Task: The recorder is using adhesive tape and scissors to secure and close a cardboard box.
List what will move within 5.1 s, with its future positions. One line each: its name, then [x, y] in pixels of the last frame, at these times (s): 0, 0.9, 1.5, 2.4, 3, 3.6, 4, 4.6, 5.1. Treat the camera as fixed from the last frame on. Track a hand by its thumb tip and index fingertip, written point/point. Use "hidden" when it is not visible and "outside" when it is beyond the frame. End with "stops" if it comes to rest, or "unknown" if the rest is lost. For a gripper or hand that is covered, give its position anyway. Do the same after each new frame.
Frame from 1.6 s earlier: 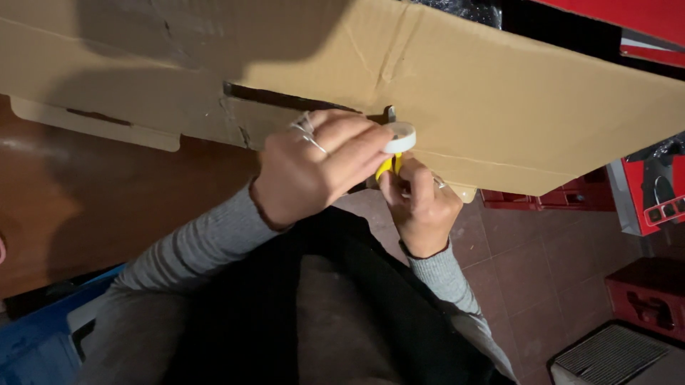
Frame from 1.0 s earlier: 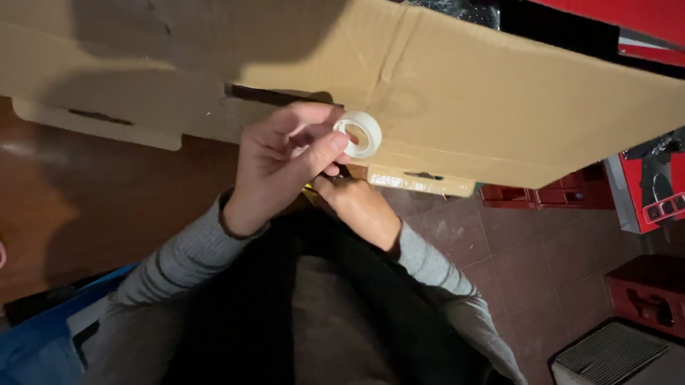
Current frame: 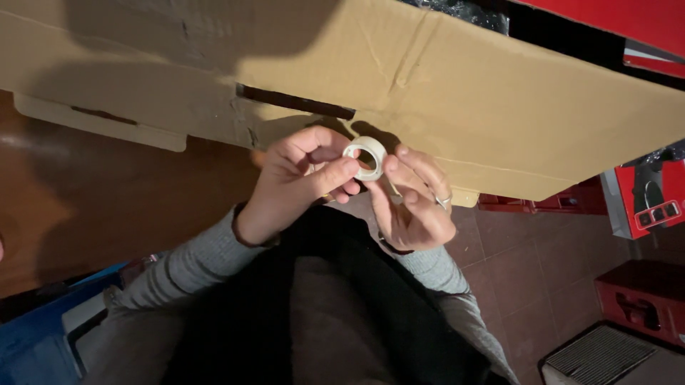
small roll of clear tape: [365, 158] [358, 165] [359, 164] [355, 165] [353, 174] [358, 182] [322, 179] [317, 175] [315, 172]
left hand: [349, 166]/[356, 157] [347, 181]/[358, 137] [349, 183]/[357, 136] [344, 181]/[354, 139] [340, 189]/[354, 146] [358, 207]/[355, 161] [345, 206]/[315, 193] [341, 181]/[306, 186] [341, 177]/[307, 182]
right hand: [361, 179]/[411, 193] [361, 182]/[425, 188] [369, 186]/[419, 179] [361, 185]/[423, 196] [370, 183]/[386, 173] [373, 186]/[387, 182] [392, 183]/[405, 182] [385, 199]/[403, 190] [377, 193]/[400, 187]

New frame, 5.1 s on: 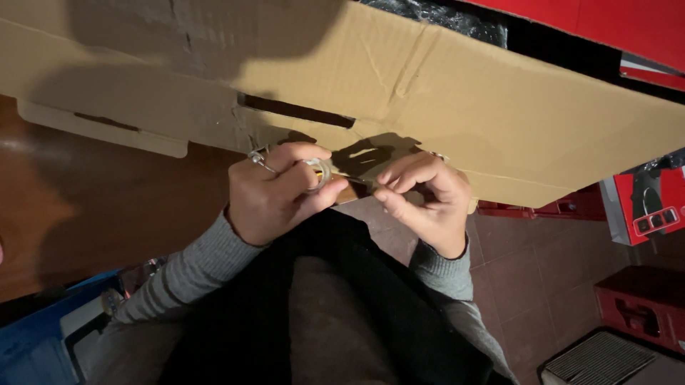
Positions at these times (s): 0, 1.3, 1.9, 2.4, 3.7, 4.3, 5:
small roll of clear tape: [317, 173] [359, 176] [376, 161] [374, 160] [350, 164] [348, 162] [349, 171]
left hand: [343, 179]/[309, 183] [365, 200]/[350, 182] [373, 185]/[371, 176] [372, 180]/[373, 178] [353, 181]/[356, 186] [354, 181]/[354, 181] [364, 191]/[348, 177]
right hand: [378, 194]/[401, 188] [425, 99]/[458, 102] [416, 73]/[443, 65] [407, 74]/[430, 71] [393, 91]/[409, 90] [378, 130]/[435, 54] [366, 128]/[431, 43]

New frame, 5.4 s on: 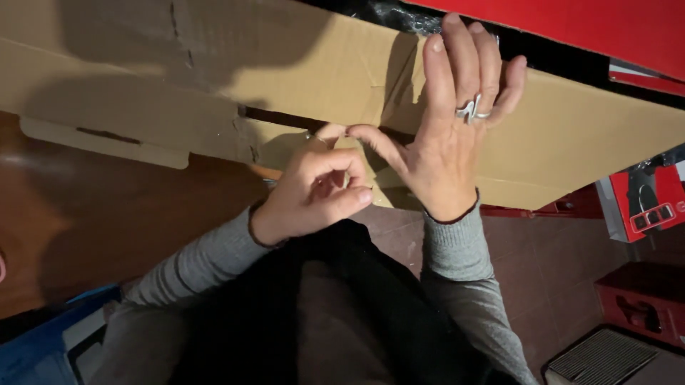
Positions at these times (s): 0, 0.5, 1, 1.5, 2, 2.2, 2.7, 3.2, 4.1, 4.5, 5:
yellow-handled scissors: [329, 197] [329, 197] [329, 197] [329, 197] [329, 197] [329, 197] [329, 197] [358, 202] [398, 210] [406, 173] [402, 170]
left hand: [365, 198]/[347, 197] [362, 163]/[346, 170] [362, 141]/[341, 152] [355, 142]/[336, 145] [354, 142]/[344, 140] [354, 143]/[345, 140] [334, 150]/[335, 140] [347, 194]/[323, 168] [349, 191]/[327, 176] [349, 191]/[327, 179] [346, 195]/[324, 183]
right hand: [352, 129]/[435, 42] [362, 86]/[471, 27] [363, 108]/[485, 24] [361, 141]/[448, 36] [361, 139]/[450, 37] [367, 145]/[447, 47] [364, 226]/[363, 213] [322, 214]/[313, 198] [407, 248]/[403, 213] [435, 183]/[426, 165] [442, 175]/[417, 161]

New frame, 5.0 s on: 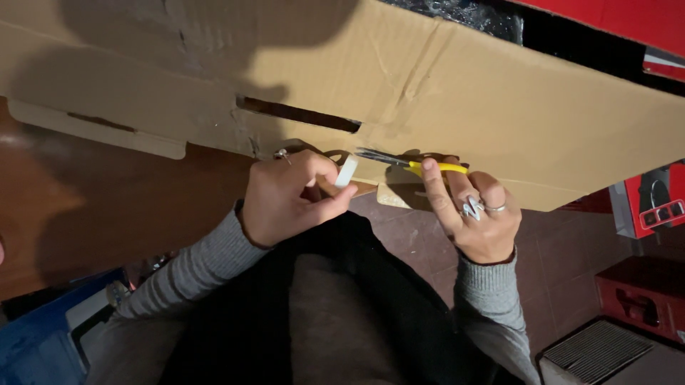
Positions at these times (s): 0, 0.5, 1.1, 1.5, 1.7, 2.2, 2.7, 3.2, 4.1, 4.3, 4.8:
small roll of clear tape: [346, 172] [346, 172] [343, 170] [344, 171] [346, 172] [328, 193] [255, 196] hidden hidden hidden [273, 189]
yellow-handled scissors: [411, 165] [390, 163] [404, 168] [410, 167] [401, 162] [373, 185] [312, 204] [312, 179] [328, 180] stops
large red and brown cardboard box: [372, 77] [372, 77] [372, 77] [372, 77] [372, 77] [372, 77] [372, 77] [372, 77] [420, 41] [416, 40] [394, 32]
left hand: [352, 189]/[329, 176] [349, 190]/[327, 180] [344, 187]/[324, 178] [346, 188]/[326, 180] [348, 189]/[326, 180] [327, 210]/[310, 196] [250, 196]/[239, 190] [280, 189]/[273, 172] [277, 163]/[288, 165] [275, 167]/[290, 163] [225, 134]/[236, 135]
right hand: [452, 170]/[427, 155] [432, 169]/[408, 156] [431, 175]/[422, 161] [451, 170]/[431, 160] [446, 161]/[419, 154] [412, 194]/[396, 170] [337, 220]/[321, 201] [347, 207]/[342, 185] [384, 208]/[391, 181] [428, 215]/[413, 203] [427, 189]/[418, 170]

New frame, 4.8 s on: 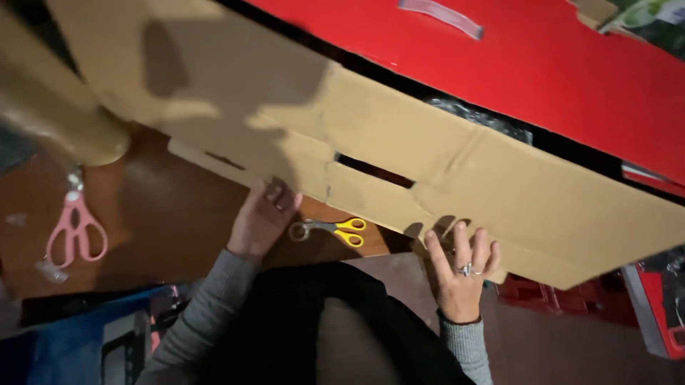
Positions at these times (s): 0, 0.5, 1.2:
large red and brown cardboard box: [412, 125] [424, 123] [455, 130]
left hand: [262, 185]/[271, 186] [189, 170]/[143, 170] [135, 134]/[5, 125]
right hand: [437, 253]/[429, 234] [432, 241]/[432, 225] [446, 239]/[454, 223]

